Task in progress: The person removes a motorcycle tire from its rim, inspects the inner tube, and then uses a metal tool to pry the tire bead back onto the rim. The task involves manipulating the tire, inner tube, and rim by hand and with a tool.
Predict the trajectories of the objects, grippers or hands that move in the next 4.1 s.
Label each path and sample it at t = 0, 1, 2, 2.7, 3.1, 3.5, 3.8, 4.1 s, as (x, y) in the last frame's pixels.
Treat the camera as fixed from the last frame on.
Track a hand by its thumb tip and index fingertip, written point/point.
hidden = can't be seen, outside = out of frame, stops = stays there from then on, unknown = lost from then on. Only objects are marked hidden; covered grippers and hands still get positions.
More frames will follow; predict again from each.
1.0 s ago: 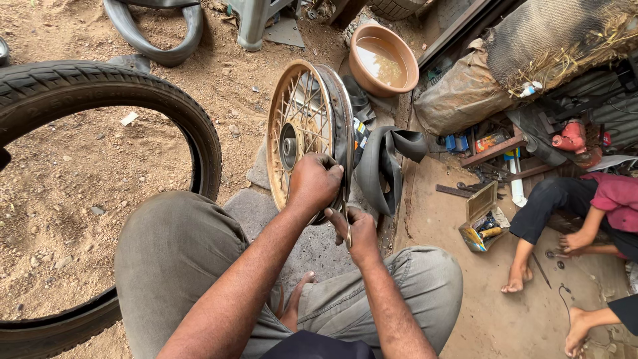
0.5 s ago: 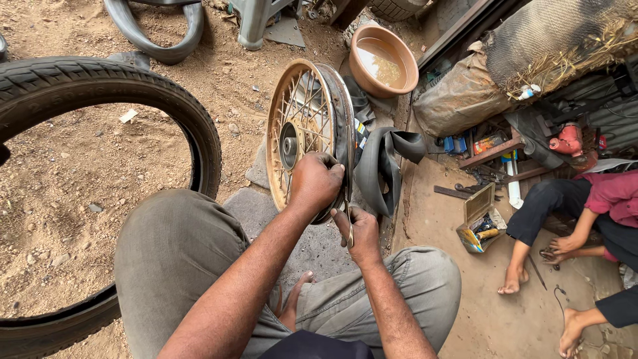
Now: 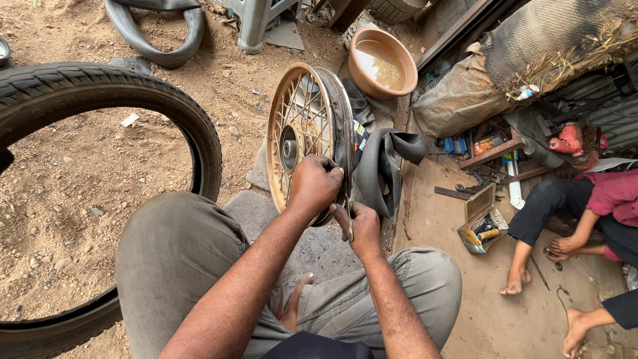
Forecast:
spoked metal wheel rim: (309, 140) (321, 134) (295, 137) (314, 156) (306, 147) (314, 170) (330, 171) (318, 166)
large metal scissors: (348, 202) (368, 163) (363, 116) (368, 131) (332, 173) (365, 154) (370, 149) (353, 149)
left hand: (338, 171)/(334, 174) (326, 154)/(319, 142) (252, 129)/(245, 121) (275, 109)/(277, 119) (317, 130)/(313, 135) (319, 172)/(317, 166) (335, 186)/(327, 171) (303, 190)/(298, 179)
right hand: (330, 206)/(339, 221) (338, 188)/(341, 185) (349, 141)/(365, 133) (348, 156)/(365, 157) (341, 194)/(343, 193) (344, 181)/(343, 181) (348, 176)/(349, 174) (332, 167)/(341, 166)

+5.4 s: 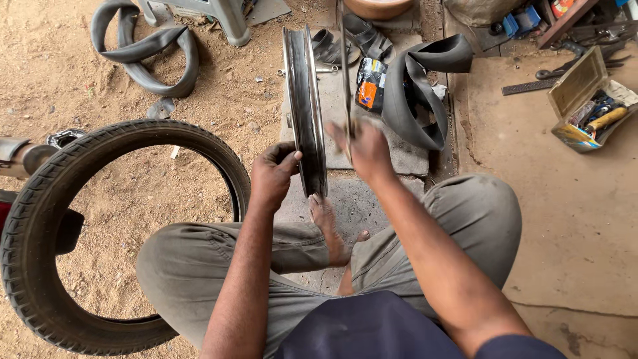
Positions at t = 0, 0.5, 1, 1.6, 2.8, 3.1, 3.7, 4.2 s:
large metal scissors: (346, 95) (326, 203) (321, 196) (317, 199) (319, 215) (315, 206) (313, 178) (312, 183)
left hand: (299, 152)/(300, 147) (299, 144)/(299, 134) (298, 144)/(299, 135) (297, 149)/(299, 144) (296, 150)/(297, 160) stops
right hand: (329, 130)/(340, 143) (333, 224)/(337, 246) (321, 221)/(324, 235) (318, 224)/(321, 235) (310, 242)/(320, 253) (311, 234)/(314, 237) (303, 202)/(304, 208) (301, 202)/(308, 215)

